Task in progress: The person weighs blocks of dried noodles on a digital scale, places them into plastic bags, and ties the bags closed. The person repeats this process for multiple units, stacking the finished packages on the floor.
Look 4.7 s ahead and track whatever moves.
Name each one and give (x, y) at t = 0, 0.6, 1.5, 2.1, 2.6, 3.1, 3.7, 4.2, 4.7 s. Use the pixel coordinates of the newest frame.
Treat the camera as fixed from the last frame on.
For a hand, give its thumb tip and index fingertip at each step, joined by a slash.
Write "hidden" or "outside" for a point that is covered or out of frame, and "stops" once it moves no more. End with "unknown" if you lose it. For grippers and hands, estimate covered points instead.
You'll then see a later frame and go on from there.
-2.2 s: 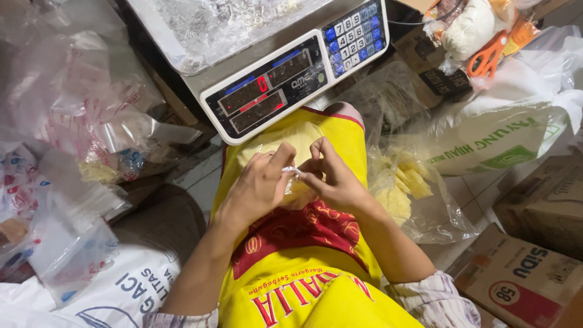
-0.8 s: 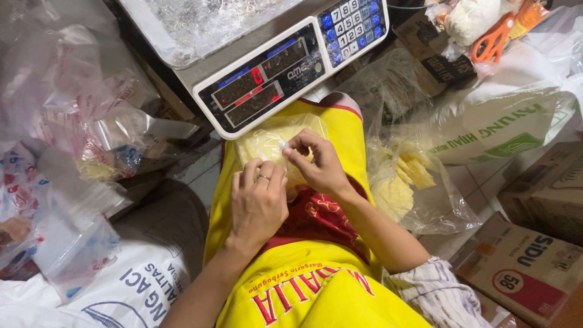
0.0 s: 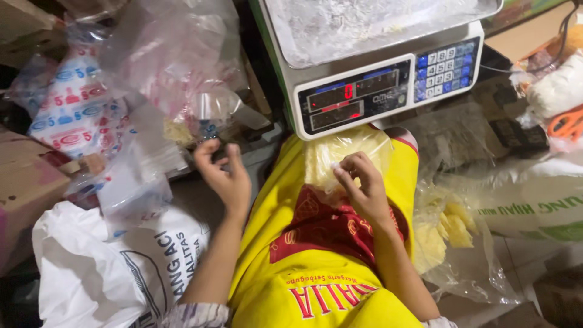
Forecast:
small knotted clear bag of noodles: (344, 159) (350, 157) (347, 161) (394, 210) (439, 293) outside outside outside outside
small broken piece of dried noodles: (178, 130) (180, 129) (332, 15) outside stops
left hand: (234, 151)/(218, 149) (172, 138)/(170, 137) (350, 3)/outside (445, 134)/(446, 123) (477, 313)/(481, 304) outside outside outside (451, 264)/(467, 251)
right hand: (336, 172)/(340, 173) (334, 168)/(338, 170) (403, 158)/(399, 158) (495, 242)/(486, 242) outside outside outside outside (478, 311)/(481, 307)

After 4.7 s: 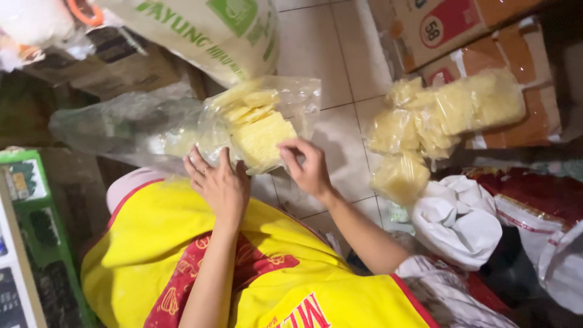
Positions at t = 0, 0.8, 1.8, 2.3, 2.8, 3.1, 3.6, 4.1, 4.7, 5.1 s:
stack of square yellow dried noodle blocks: (264, 138) (252, 140) (154, 165) outside outside outside outside outside outside outside
left hand: (241, 165)/(225, 149) (244, 183)/(245, 187) (109, 209)/(120, 183) outside outside outside outside outside outside outside
right hand: (284, 151)/(281, 146) (264, 154)/(249, 121) (162, 186)/(138, 140) outside outside outside outside outside outside outside

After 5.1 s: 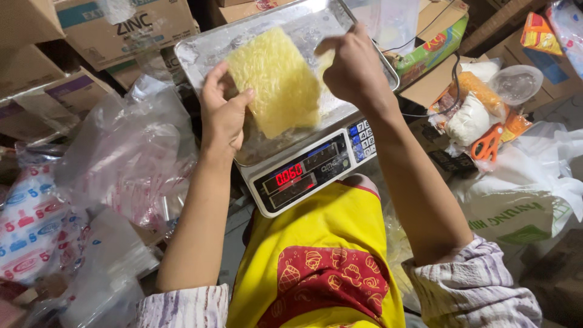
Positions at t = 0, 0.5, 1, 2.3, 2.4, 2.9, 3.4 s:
small broken piece of dried noodles: (326, 66) (283, 84) (276, 93) hidden hidden hidden hidden
stack of square yellow dried noodle blocks: (275, 82) (272, 92) (259, 101) stops
partial yellow dried noodle block: hidden hidden hidden (437, 259) (437, 259) (439, 257) (478, 223)
left hand: (254, 92)/(231, 61) (255, 96)/(231, 64) (281, 105)/(274, 77) (426, 258)/(436, 252) (423, 255)/(434, 249) (424, 252)/(433, 247) (434, 223)/(427, 199)
right hand: (347, 69)/(318, 49) (300, 74)/(295, 56) (314, 104)/(314, 91) (423, 253)/(431, 238) (420, 252)/(427, 239) (431, 251)/(434, 249) (463, 236)/(465, 217)

